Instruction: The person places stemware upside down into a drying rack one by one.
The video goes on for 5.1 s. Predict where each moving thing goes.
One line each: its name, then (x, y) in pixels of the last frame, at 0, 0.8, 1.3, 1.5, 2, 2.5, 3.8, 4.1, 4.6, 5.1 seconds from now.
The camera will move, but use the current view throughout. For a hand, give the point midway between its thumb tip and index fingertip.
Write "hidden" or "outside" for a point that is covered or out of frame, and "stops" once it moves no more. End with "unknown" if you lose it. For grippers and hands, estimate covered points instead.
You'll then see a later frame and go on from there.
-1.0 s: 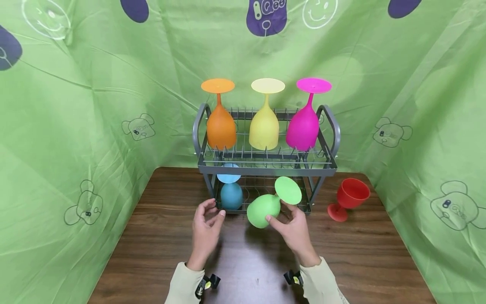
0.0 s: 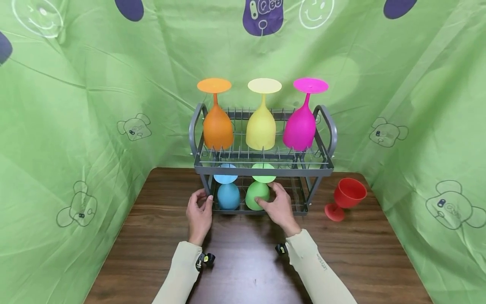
red plastic wine glass: (346, 197) (346, 197) (346, 197) (346, 197) (346, 197) (346, 197) (346, 195) (346, 195) (344, 197) (338, 203)
right hand: (258, 192) (258, 193) (261, 193) (270, 195) (313, 199) (339, 200) (355, 192) (353, 192) (353, 194) (347, 201)

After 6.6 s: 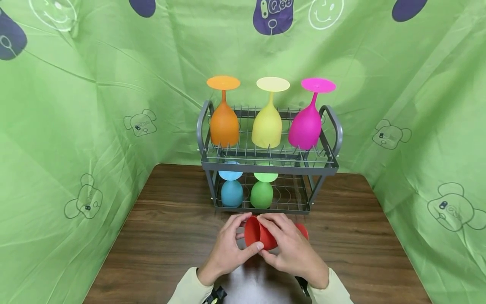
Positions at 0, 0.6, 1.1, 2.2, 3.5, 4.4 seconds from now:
red plastic wine glass: (267, 235) (267, 233) (269, 224) (271, 221) (289, 204) hidden
left hand: (256, 229) (256, 229) (248, 225) (246, 223) (221, 205) unknown
right hand: (258, 237) (257, 238) (273, 226) (276, 222) (291, 207) unknown

